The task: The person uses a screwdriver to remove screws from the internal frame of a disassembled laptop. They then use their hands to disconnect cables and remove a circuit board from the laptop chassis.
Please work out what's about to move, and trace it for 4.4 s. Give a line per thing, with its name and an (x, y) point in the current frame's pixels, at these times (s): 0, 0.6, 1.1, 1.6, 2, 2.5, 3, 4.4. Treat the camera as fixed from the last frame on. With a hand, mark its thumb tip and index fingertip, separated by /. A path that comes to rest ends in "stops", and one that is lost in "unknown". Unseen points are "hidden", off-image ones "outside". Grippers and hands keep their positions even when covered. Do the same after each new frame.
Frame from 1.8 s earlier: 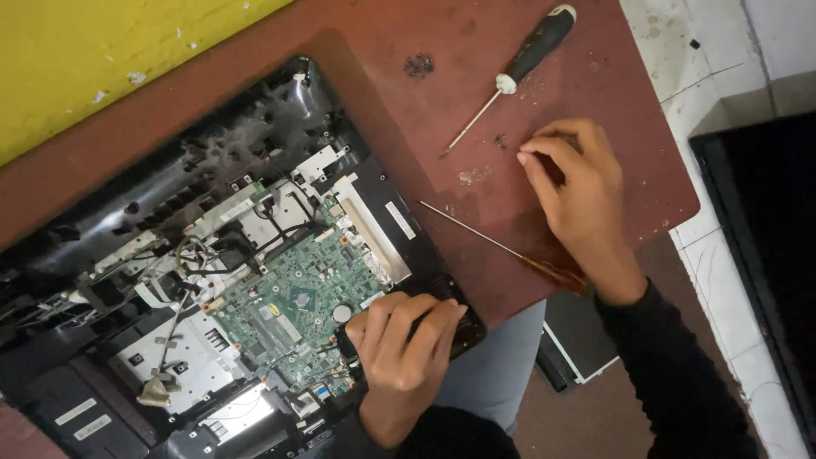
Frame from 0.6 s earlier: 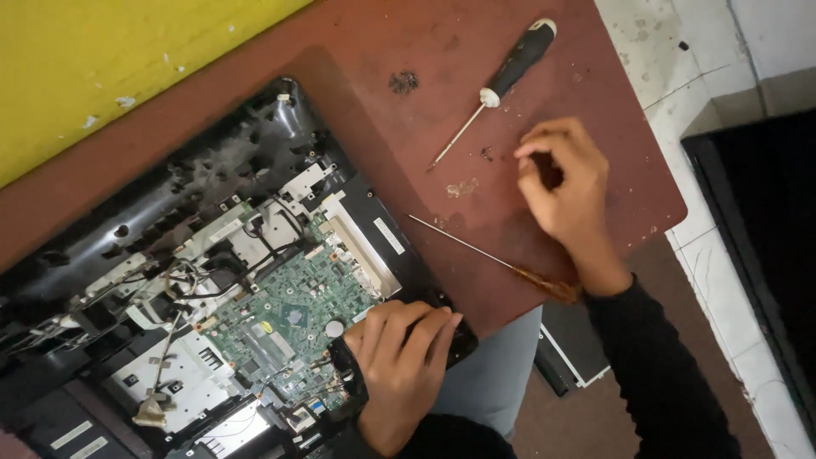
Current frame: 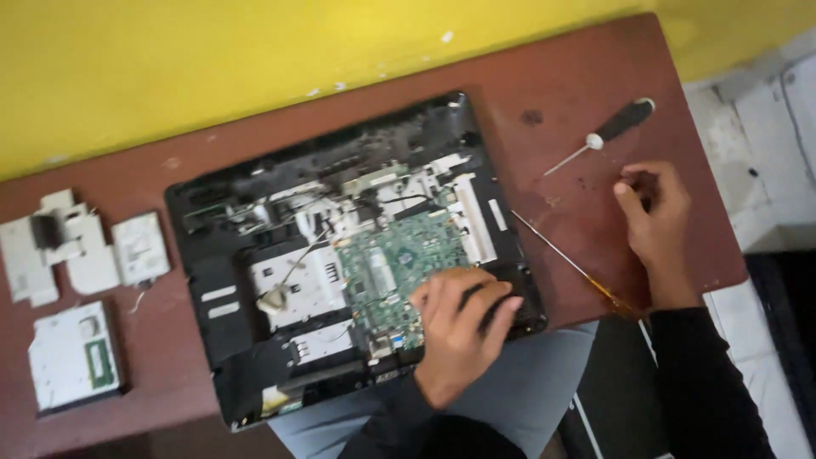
gray cable with taped connector: (316, 242) (316, 242) (319, 223) (330, 226) (317, 232) (317, 232) (317, 232) (304, 249)
left hand: (513, 295)/(505, 288) (381, 315)/(352, 297) (391, 311)/(350, 284) (396, 309)/(340, 271) (397, 310)/(346, 272) (396, 311)/(346, 273) (399, 309)/(347, 273) (399, 309)/(355, 277)
right hand: (622, 183)/(630, 172) (591, 185)/(601, 165) (384, 224)/(369, 210) (412, 273)/(407, 269) (400, 247)/(393, 239) (399, 243)/(388, 191) (404, 181)/(388, 147) (432, 273)/(400, 268)

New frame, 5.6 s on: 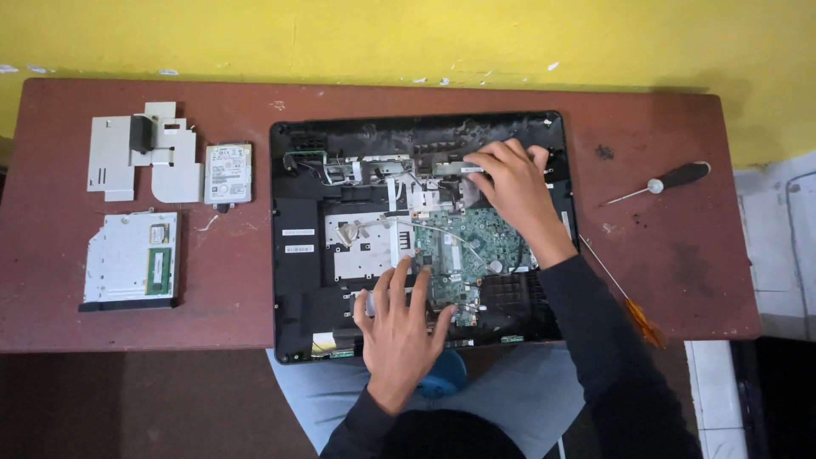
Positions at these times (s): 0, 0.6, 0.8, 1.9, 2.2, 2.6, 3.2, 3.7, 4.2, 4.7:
narrow green circuit board: (460, 167) (461, 168) (462, 169) (431, 240) (434, 250) (426, 254) (419, 261) stops
left hand: (452, 305)/(425, 273) (453, 306)/(425, 275) (451, 306)/(425, 274) (442, 301)/(417, 272) (429, 264)/(416, 256) (424, 258)/(427, 254) (424, 262)/(430, 259) (423, 264)/(423, 241) (427, 266)/(427, 246) (428, 268)/(428, 252)
right hand: (471, 176)/(468, 160) (473, 174)/(469, 157) (472, 179)/(476, 149) (442, 239)/(436, 193) (440, 255)/(429, 212) (446, 249)/(444, 225) (439, 248)/(436, 252) (435, 251)/(436, 260) (437, 250)/(438, 261) (434, 253)/(432, 266)

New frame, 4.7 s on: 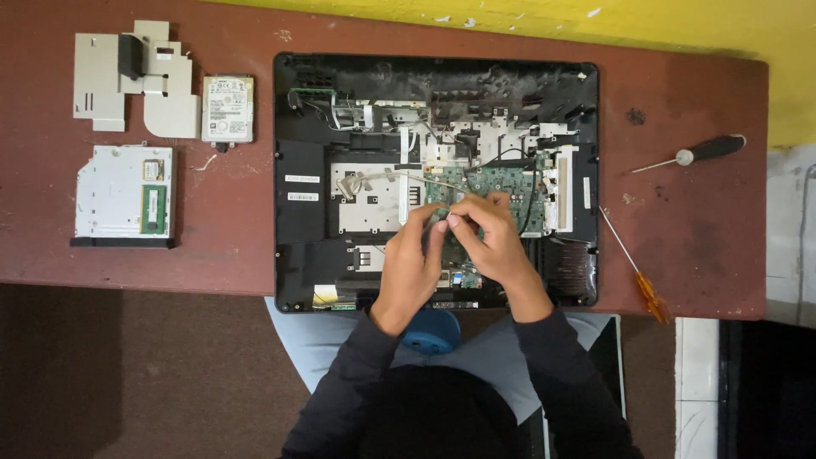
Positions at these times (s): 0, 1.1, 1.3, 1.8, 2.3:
narrow green circuit board: (436, 219) (430, 216) (430, 217) (425, 215) (417, 211)
left hand: (441, 226)/(442, 210) (430, 220)/(436, 217) (430, 222)/(440, 218) (425, 220)/(432, 220) (417, 217)/(422, 208)

